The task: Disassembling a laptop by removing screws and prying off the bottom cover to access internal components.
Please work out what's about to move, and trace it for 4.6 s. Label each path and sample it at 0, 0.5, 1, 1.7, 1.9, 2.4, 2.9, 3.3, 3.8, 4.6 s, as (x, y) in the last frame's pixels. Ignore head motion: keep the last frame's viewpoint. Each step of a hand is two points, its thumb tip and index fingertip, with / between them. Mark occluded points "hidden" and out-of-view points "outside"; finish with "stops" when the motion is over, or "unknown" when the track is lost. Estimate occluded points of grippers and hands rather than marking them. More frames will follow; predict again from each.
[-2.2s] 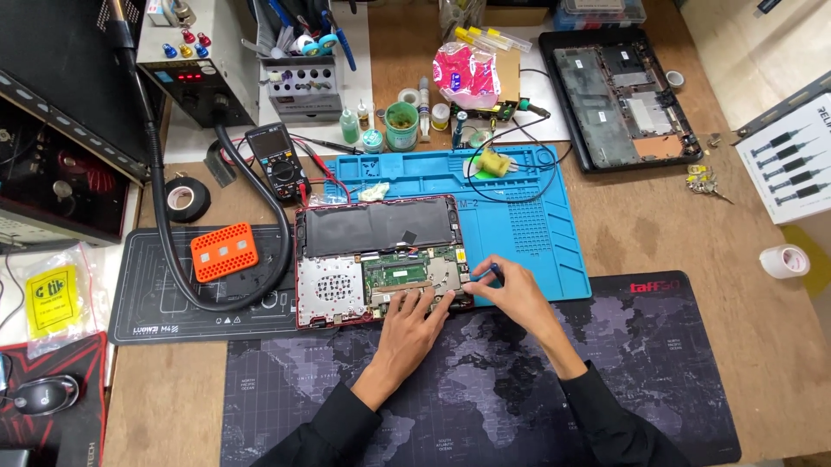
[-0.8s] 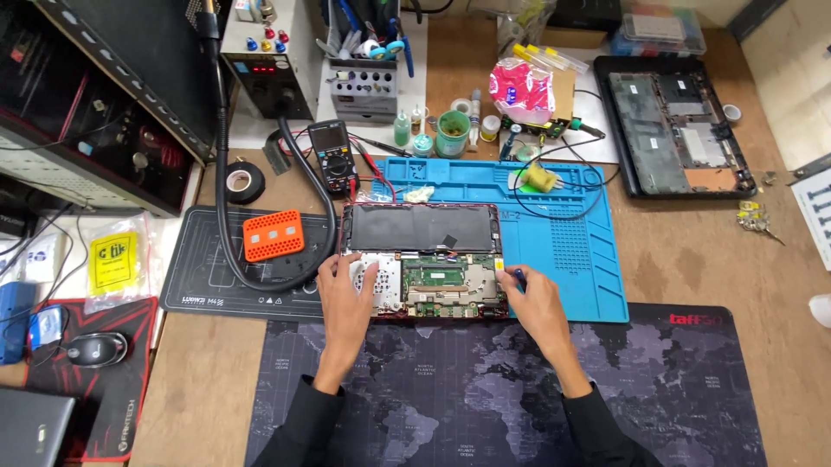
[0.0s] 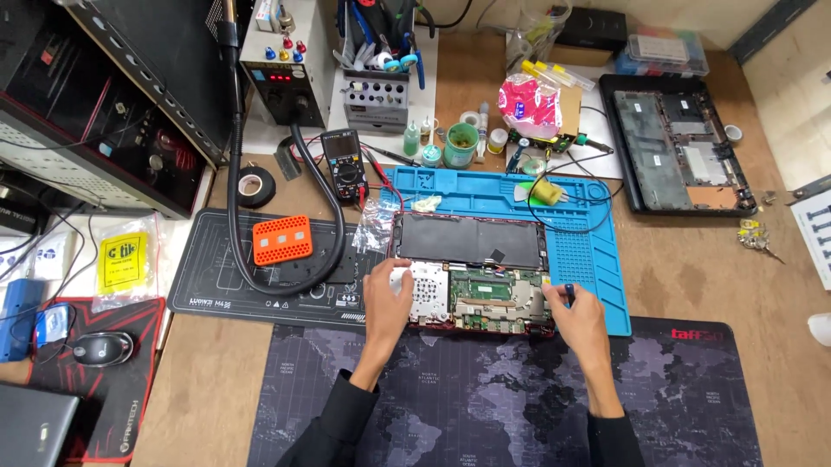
blue-handled precision screwdriver: (569, 293) (556, 244) (496, 187) (505, 205) (505, 206) (516, 208) (559, 220) (551, 237) (512, 270) (546, 280)
left hand: (407, 275)/(412, 267) (395, 263)/(400, 259) (402, 222)/(404, 222) (414, 184)/(413, 185) (414, 186)/(416, 187) (413, 187)/(418, 185) (411, 182)/(414, 178) (435, 225)/(430, 224) (422, 285)/(427, 281) (453, 294)/(471, 289)
right hand: (547, 287)/(551, 296) (555, 266)/(540, 252) (494, 187)/(494, 173) (504, 208)/(505, 200) (503, 210)/(505, 200) (515, 211)/(517, 200) (559, 223)/(564, 216) (556, 237)/(569, 230) (524, 273)/(533, 261) (556, 282)/(559, 275)

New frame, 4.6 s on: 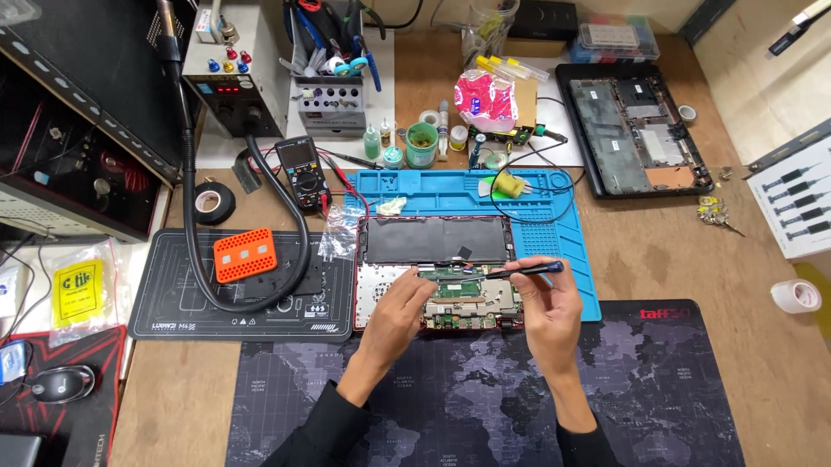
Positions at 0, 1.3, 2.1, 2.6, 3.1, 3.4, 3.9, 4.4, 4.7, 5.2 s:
blue-handled precision screwdriver: (506, 272) (555, 292) (554, 296) (557, 296) (552, 293) (541, 284) (518, 242) (450, 189) stops
left hand: (422, 294)/(439, 287) (506, 304)/(516, 297) (503, 300)/(515, 296) (511, 303)/(518, 304) (515, 307)/(517, 304) (515, 307)/(515, 304) (465, 271)/(469, 270) (383, 198)/(388, 197) (380, 185)/(381, 186) (378, 186)/(383, 190)
right hand: (516, 274)/(519, 267) (557, 301)/(579, 287) (550, 296)/(581, 291) (549, 297)/(581, 292) (553, 295)/(572, 291) (537, 293)/(560, 277) (515, 244)/(532, 229) (459, 189)/(470, 181) (450, 187)/(460, 178) (453, 184)/(464, 174)

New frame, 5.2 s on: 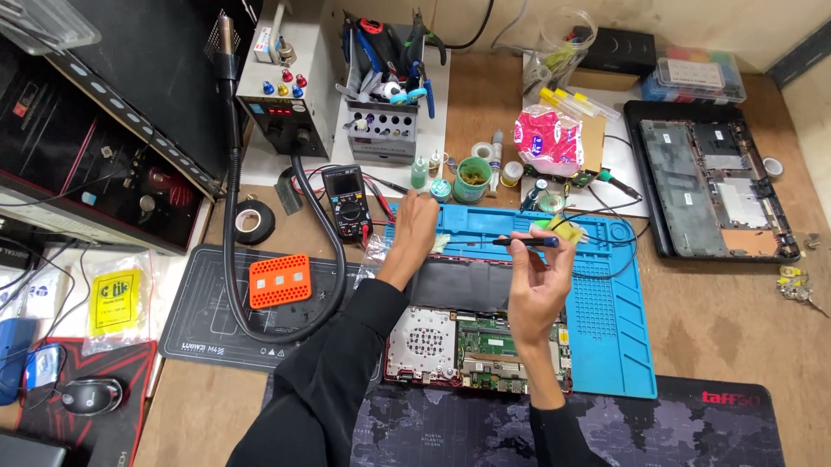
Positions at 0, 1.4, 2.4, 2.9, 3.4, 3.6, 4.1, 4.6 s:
blue-handled precision screwdriver: (510, 241) (505, 333) (516, 346) (414, 359) (415, 355) (416, 346) (414, 333) (450, 351)
left hand: (423, 215)/(428, 220) (409, 327)/(415, 328) (413, 386)/(409, 353) (398, 389)/(402, 353) (400, 372)/(406, 351) (402, 368)/(407, 350) (404, 358)/(409, 345) (391, 352)/(412, 343)
right hand: (518, 243)/(531, 234) (516, 339)/(532, 329) (506, 352)/(508, 333) (414, 383)/(417, 358) (417, 372)/(419, 368) (418, 367)/(418, 363) (419, 357)/(422, 353) (450, 359)/(441, 342)

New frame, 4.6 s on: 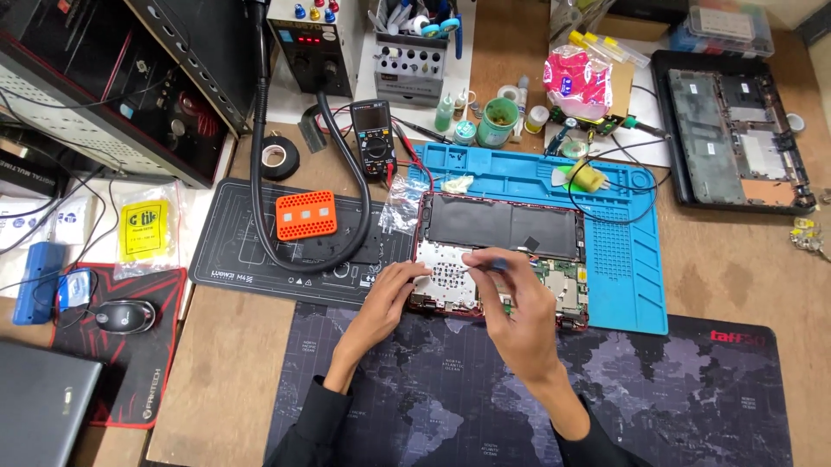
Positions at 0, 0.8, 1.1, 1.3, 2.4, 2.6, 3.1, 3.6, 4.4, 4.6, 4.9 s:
open red laptop with exposed motherboard: (501, 258) (501, 258) (501, 258) (501, 258) (501, 258) (501, 258) (501, 258) (497, 261) (480, 260) stops
blue-handled precision screwdriver: (478, 266) (437, 289) (438, 285) (441, 282) (440, 285) (437, 283) (474, 272) (585, 265) (567, 260) (594, 253) (605, 261)
left hand: (411, 285)/(431, 276) (418, 290)/(432, 285) (414, 288)/(432, 281) (414, 281)/(430, 274) (449, 314)/(438, 287) (445, 296)/(428, 290) (467, 302)/(458, 276) (434, 247)/(429, 243) (411, 231)/(412, 232) (417, 247)/(420, 237) (475, 270)/(462, 245)
right hand: (477, 275)/(471, 256) (435, 298)/(443, 283) (441, 289)/(448, 273) (442, 286)/(445, 279) (440, 290)/(443, 285) (433, 293)/(437, 284) (460, 276)/(480, 257) (573, 268)/(582, 269) (554, 258)/(560, 270) (581, 270)/(594, 253) (579, 268)/(587, 242)

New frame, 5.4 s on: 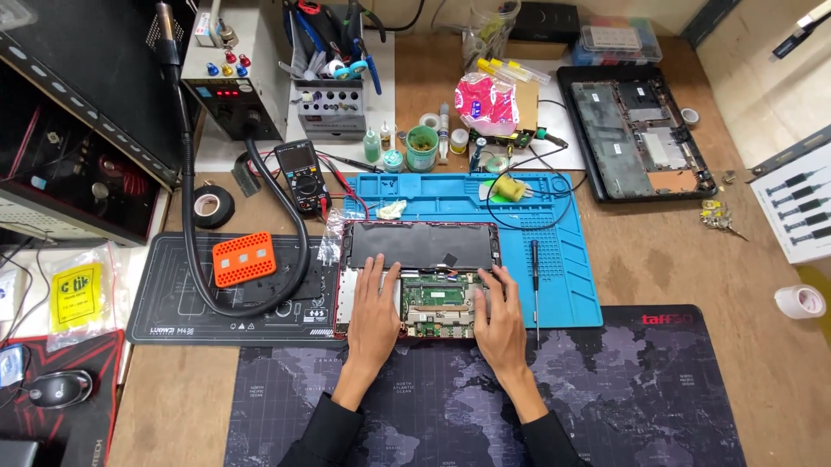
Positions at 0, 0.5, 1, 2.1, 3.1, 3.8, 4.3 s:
black laptop bottom cover: (636, 136) (636, 136) (636, 136) (636, 136) (636, 136) (646, 133) (631, 152)
left hand: (384, 296)/(398, 266) (387, 297)/(396, 261) (385, 298)/(395, 262) (386, 297)/(403, 259) (500, 247)/(515, 242) (600, 183)/(597, 173) (591, 184)/(575, 174)
right hand: (477, 292)/(476, 273) (470, 292)/(481, 265) (470, 298)/(479, 268) (470, 299)/(478, 267) (525, 263)/(513, 251) (591, 207)/(601, 192) (587, 212)/(594, 206)

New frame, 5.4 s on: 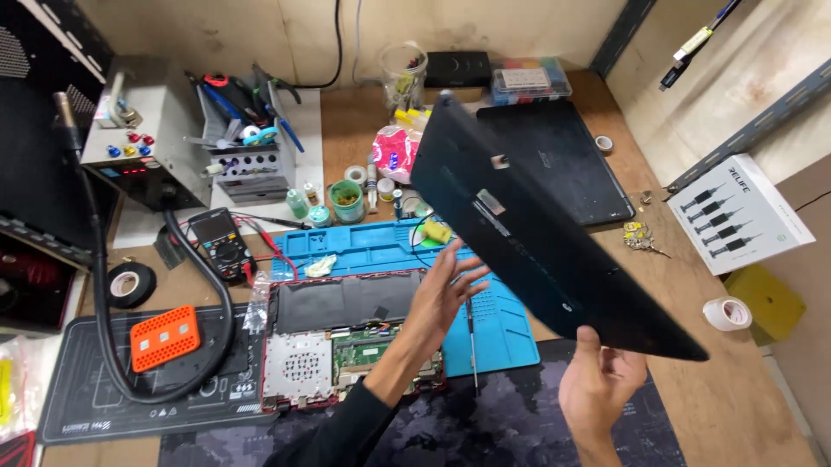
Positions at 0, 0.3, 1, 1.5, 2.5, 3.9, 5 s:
black laptop bottom cover: (539, 233) (455, 267) (342, 335) (344, 393) (328, 413) (343, 420) (337, 418)
black rectangular laptop access panel: (504, 257) (417, 300) (298, 350) (309, 393) (315, 375) (368, 325) (491, 315)
left hand: (450, 257)/(458, 239) (374, 308)/(385, 302) (274, 331)/(276, 320) (295, 352)/(299, 353) (343, 323)/(338, 333) (333, 328)/(332, 335) (329, 337)/(340, 332)
right hand: (587, 328)/(609, 306) (507, 350)/(522, 317) (451, 367)/(448, 342) (392, 374)/(424, 329) (327, 377)/(343, 330) (392, 307)/(425, 310) (443, 345)/(438, 336)

